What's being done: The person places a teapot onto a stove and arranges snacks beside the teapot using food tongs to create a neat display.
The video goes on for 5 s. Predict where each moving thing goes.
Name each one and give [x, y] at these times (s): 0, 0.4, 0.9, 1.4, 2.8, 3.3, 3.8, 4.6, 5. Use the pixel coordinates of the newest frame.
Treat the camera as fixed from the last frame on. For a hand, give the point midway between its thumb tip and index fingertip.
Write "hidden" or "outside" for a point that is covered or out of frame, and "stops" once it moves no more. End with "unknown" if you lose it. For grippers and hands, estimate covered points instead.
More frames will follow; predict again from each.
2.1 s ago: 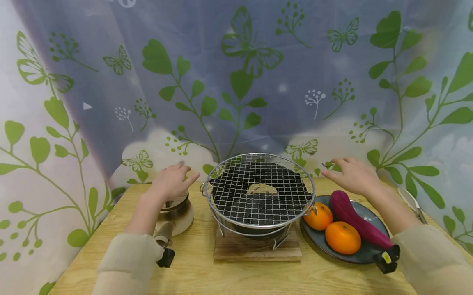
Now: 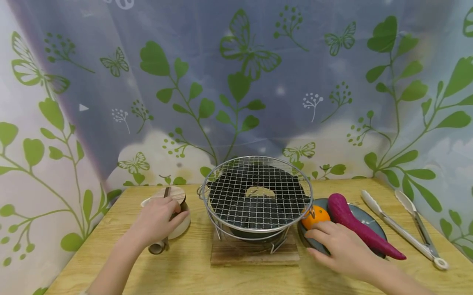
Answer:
left hand: [186, 212] [177, 215] [168, 222] [168, 220] [168, 238] [167, 237] [158, 236] stops
right hand: [301, 239] [294, 250] [286, 257] stops

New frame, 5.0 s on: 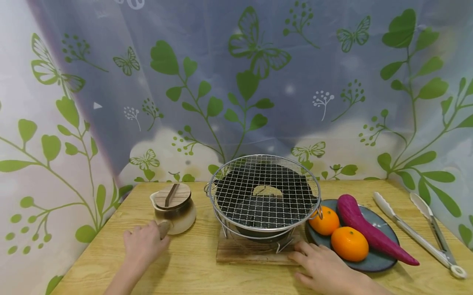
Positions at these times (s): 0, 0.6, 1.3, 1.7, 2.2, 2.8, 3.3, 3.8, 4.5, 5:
ceramic teapot with wooden lid: [174, 208] [175, 209] [167, 194] [169, 183] [172, 168] [182, 154] [203, 147] [224, 146] [236, 151] [240, 153]
left hand: [163, 231] [162, 231] [151, 220] [152, 208] [152, 196] [160, 183] [181, 174] [200, 169] [212, 172] [216, 174]

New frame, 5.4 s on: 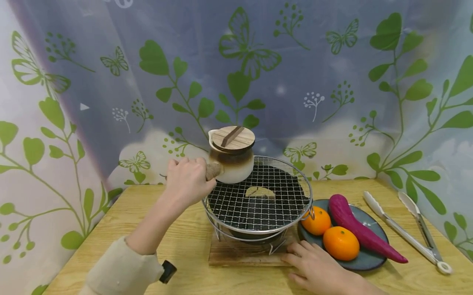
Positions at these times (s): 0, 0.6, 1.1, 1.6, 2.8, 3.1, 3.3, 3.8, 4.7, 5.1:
left hand: [207, 176] [211, 173] [211, 172] [201, 177] [198, 228] [206, 243] [212, 248] [220, 255] stops
right hand: [282, 260] [281, 260] [282, 260] [282, 261] [283, 261] [283, 261] [284, 261] [291, 259] [322, 232] [335, 222]

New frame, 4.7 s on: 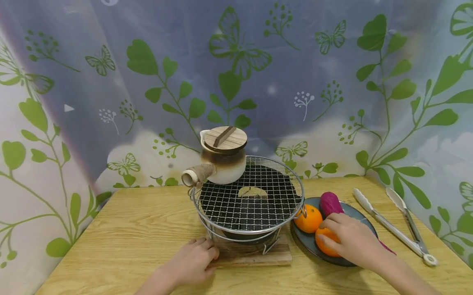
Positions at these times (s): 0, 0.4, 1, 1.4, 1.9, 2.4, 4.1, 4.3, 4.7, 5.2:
right hand: [314, 230] [327, 219] [347, 204] [359, 205] [371, 206] [380, 208] [377, 211] unknown

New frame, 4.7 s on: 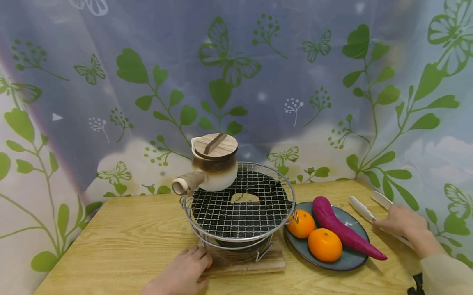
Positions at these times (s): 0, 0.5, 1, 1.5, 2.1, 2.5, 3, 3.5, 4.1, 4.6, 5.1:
white-tipped metal food tongs: [389, 225] [390, 223] [386, 216] [384, 215] [378, 216] [378, 221] [376, 225] [379, 233] [381, 242] [383, 250] [383, 252]
right hand: [375, 217] [378, 215] [375, 210] [369, 212] [362, 210] [361, 215] [360, 220] [359, 225] [359, 236] [357, 246] [356, 249]

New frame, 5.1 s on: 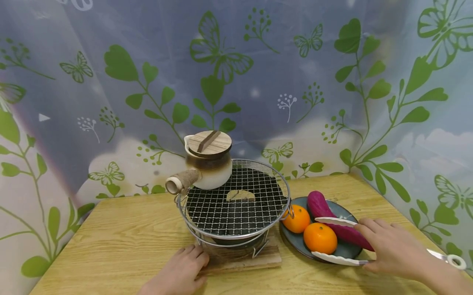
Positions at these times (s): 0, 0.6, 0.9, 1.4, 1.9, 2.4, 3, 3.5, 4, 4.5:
white-tipped metal food tongs: [377, 245] [378, 246] [378, 246] [379, 244] [383, 238] [389, 230] [394, 213] [388, 201] [359, 193] [326, 191]
orange: [320, 238] [321, 239] [321, 239] [321, 236] [322, 230] [326, 217] [330, 201] [323, 190] [295, 187] [266, 189]
right hand: [351, 242] [352, 242] [353, 243] [353, 241] [357, 235] [360, 227] [370, 213] [365, 202] [334, 193] [310, 192]

